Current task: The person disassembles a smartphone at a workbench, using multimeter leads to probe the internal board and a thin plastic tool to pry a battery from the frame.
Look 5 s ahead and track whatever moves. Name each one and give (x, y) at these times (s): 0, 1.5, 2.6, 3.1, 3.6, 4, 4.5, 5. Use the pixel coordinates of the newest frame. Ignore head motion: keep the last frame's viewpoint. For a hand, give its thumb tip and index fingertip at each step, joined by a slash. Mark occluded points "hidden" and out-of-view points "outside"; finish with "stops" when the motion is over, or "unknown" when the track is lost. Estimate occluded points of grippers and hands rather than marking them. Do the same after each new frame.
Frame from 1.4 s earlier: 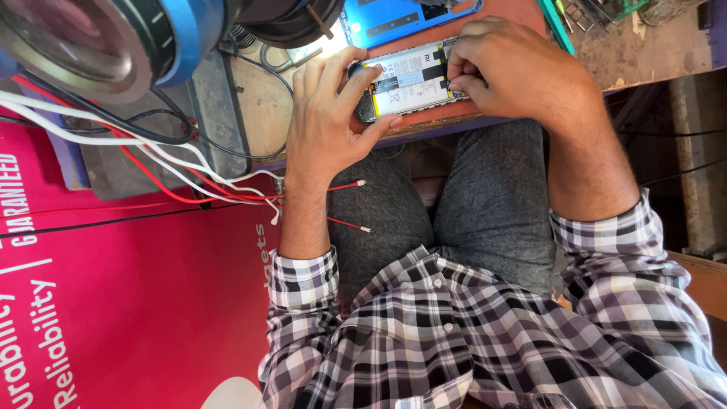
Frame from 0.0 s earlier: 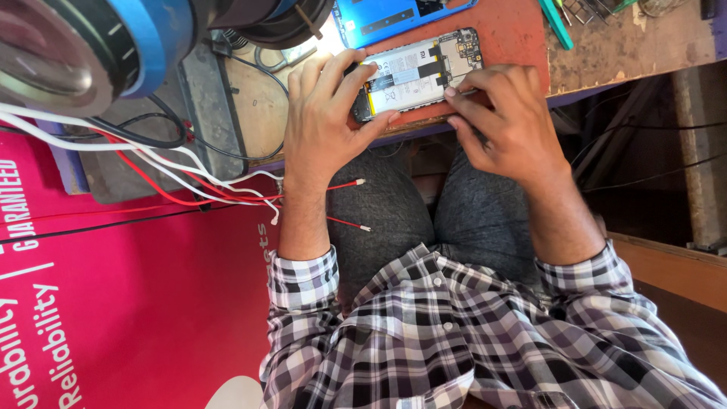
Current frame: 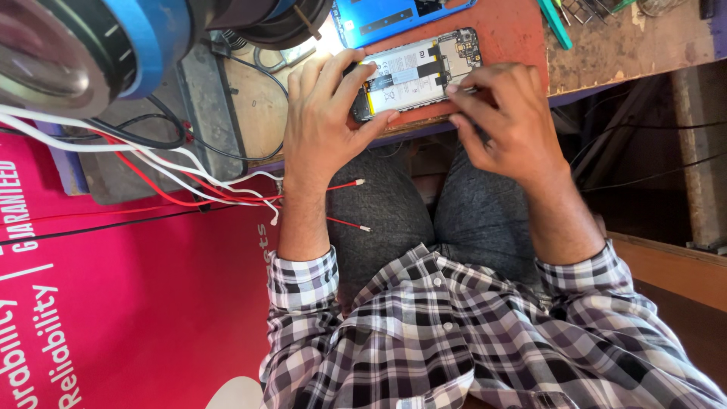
opened smartphone with exposed battery: (416, 75) (388, 50) stops
red multimeter probe with lead: (125, 209) (125, 209) (351, 243) (307, 286) (372, 157) (315, 206) (372, 158) (361, 194)
black multimeter probe with lead: (125, 222) (125, 222) (325, 252) (329, 292) (376, 139) (301, 188) (333, 132) (321, 182)
left hand: (395, 114)/(369, 67) (13, 228)/outside (303, 321)/(309, 277) (294, 363)/(276, 362) (432, 293)/(426, 261) (253, 233)/(291, 214) (436, 227)/(434, 191) (411, 193)/(406, 175)
right hand: (457, 112)/(456, 92) (446, 85)/(432, 49) (385, 300)/(373, 281) (376, 311)/(347, 279) (459, 204)/(433, 232) (372, 256)/(364, 226) (421, 206)/(389, 185) (401, 231)/(383, 191)

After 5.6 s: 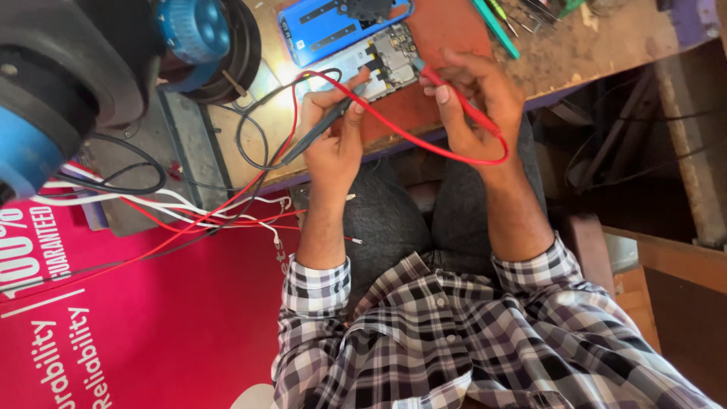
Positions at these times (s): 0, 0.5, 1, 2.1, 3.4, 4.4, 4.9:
opened smartphone with exposed battery: (361, 72) (356, 67) (354, 68) (355, 69) (357, 68) (349, 67) (331, 72)
red multimeter probe with lead: (460, 100) (418, 107) (417, 107) (419, 108) (463, 133) (451, 125) (445, 125)
black multimeter probe with lead: (320, 127) (350, 131) (353, 132) (352, 137) (353, 139) (353, 132) (341, 131)
left hand: (362, 101)/(347, 94) (385, 102)/(365, 99) (387, 106)/(369, 104) (388, 112)/(370, 107) (388, 106)/(369, 105) (384, 105)/(367, 99) (369, 104)/(352, 100)
right hand: (441, 83)/(448, 57) (410, 111)/(393, 84) (413, 117)/(397, 88) (416, 119)/(397, 89) (434, 107)/(433, 101) (413, 88)/(416, 84) (408, 91)/(411, 87)

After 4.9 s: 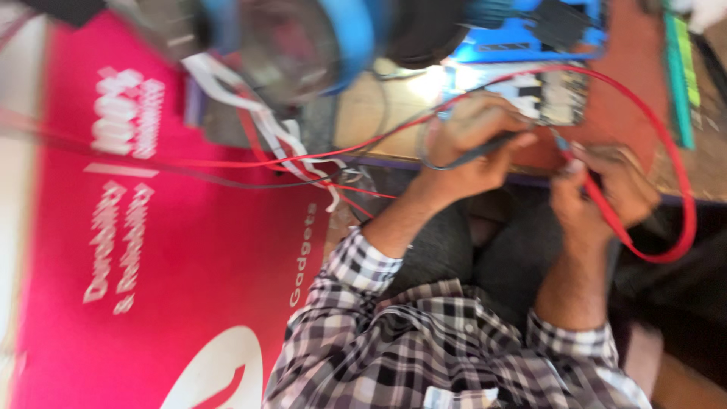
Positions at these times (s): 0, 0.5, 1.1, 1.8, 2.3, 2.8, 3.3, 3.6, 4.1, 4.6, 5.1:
opened smartphone with exposed battery: (517, 93) (494, 93) (493, 95) (498, 95) (527, 89) (525, 86) (524, 85) (516, 87) (503, 94) stops
red multimeter probe with lead: (593, 193) (584, 178) (584, 178) (586, 186) (606, 188) (600, 188) (596, 191) (590, 190) stops
black multimeter probe with lead: (486, 149) (474, 142) (473, 142) (477, 145) (494, 147) (491, 146) (489, 145) (486, 145) stops
left hand: (528, 138)/(517, 127) (512, 137)/(497, 127) (513, 140)/(499, 130) (517, 136)/(505, 126) (539, 135)/(528, 124) (535, 136)/(522, 125) (533, 136)/(523, 124) (528, 135)/(517, 125) (521, 136)/(508, 126) (521, 139)/(510, 131) (522, 142)/(512, 132)
right hand: (575, 146)/(578, 143) (573, 148)/(569, 149) (574, 149)/(569, 152) (569, 146)/(570, 144) (587, 139)/(591, 135) (581, 138)/(586, 134) (578, 146)/(583, 145) (572, 150)/(578, 146) (563, 150)/(569, 147) stops

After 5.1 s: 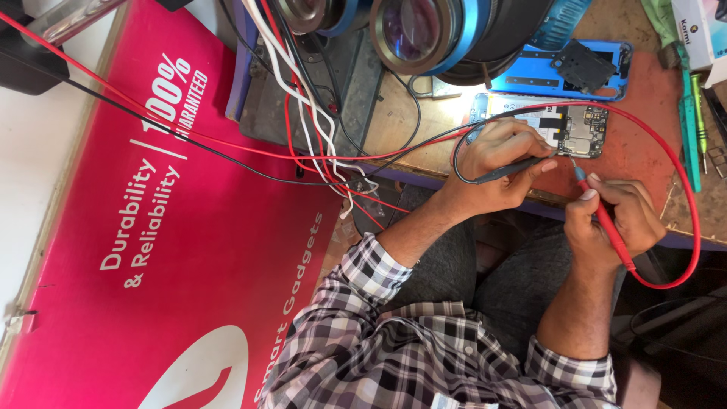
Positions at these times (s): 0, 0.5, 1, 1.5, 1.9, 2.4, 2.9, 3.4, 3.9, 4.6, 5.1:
opened smartphone with exposed battery: (540, 126) (541, 126) (541, 124) (555, 118) (564, 119) (574, 122) (574, 123) (568, 120) stops
red multimeter probe with lead: (605, 222) (605, 220) (604, 219) (616, 215) (622, 216) (627, 221) (627, 220) (612, 223) stops
left hand: (552, 168)/(544, 158) (553, 168)/(544, 156) (552, 166)/(545, 156) (561, 161)/(554, 150) (565, 162)/(558, 152) (571, 163)/(562, 154) (571, 165)/(560, 155) (568, 163)/(559, 151) stops
right hand: (594, 184)/(595, 183) (594, 185)/(594, 186) (591, 185)/(595, 187) (603, 170)/(609, 166) (609, 171)/(616, 165) (613, 180)/(622, 172) (613, 177)/(622, 172) (602, 186)/(607, 181) stops

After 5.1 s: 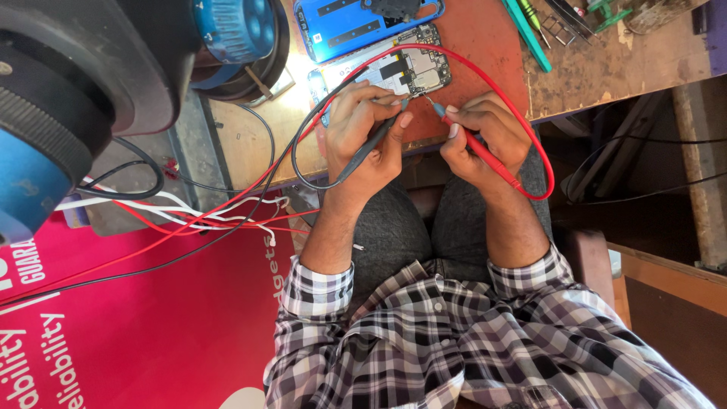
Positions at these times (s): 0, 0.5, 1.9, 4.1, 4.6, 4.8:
opened smartphone with exposed battery: (382, 72) (381, 72) (362, 79) hidden hidden hidden
red multimeter probe with lead: (479, 149) (480, 150) (467, 150) (103, 247) hidden hidden
black multimeter probe with lead: (370, 144) (367, 147) (330, 174) (117, 308) stops
left hand: (409, 113)/(394, 110) (408, 113)/(393, 110) (397, 119)/(382, 113) (369, 270)/(358, 257) (371, 213)/(349, 195) (319, 208)/(306, 205)

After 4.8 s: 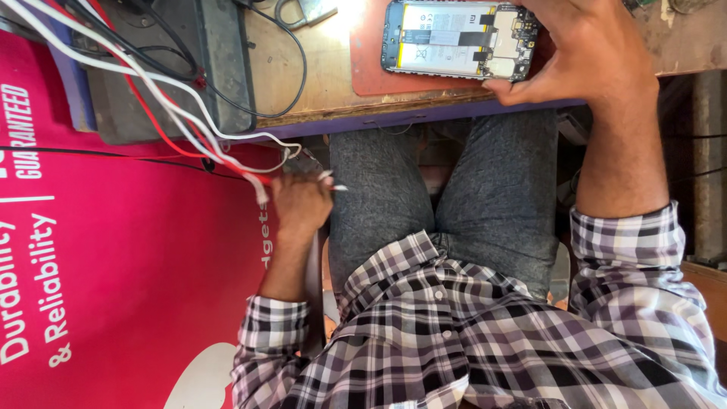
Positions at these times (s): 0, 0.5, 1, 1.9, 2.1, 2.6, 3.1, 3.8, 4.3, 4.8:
opened smartphone with exposed battery: hidden (456, 32) (473, 144) (471, 139) (475, 139) (480, 149) (476, 211) (423, 157) (438, 181) (430, 177)
bunch of red and white charging cables: (233, 165) (209, 160) stops
left hand: (331, 174)/(318, 171) (359, 163)/(350, 165) (448, 184)/(460, 132) (470, 181)/(482, 151) (462, 176)/(484, 150) (442, 164)/(478, 152) (440, 231)/(477, 176) (423, 139)/(430, 107) (420, 132)/(432, 93) (434, 139)/(421, 99)

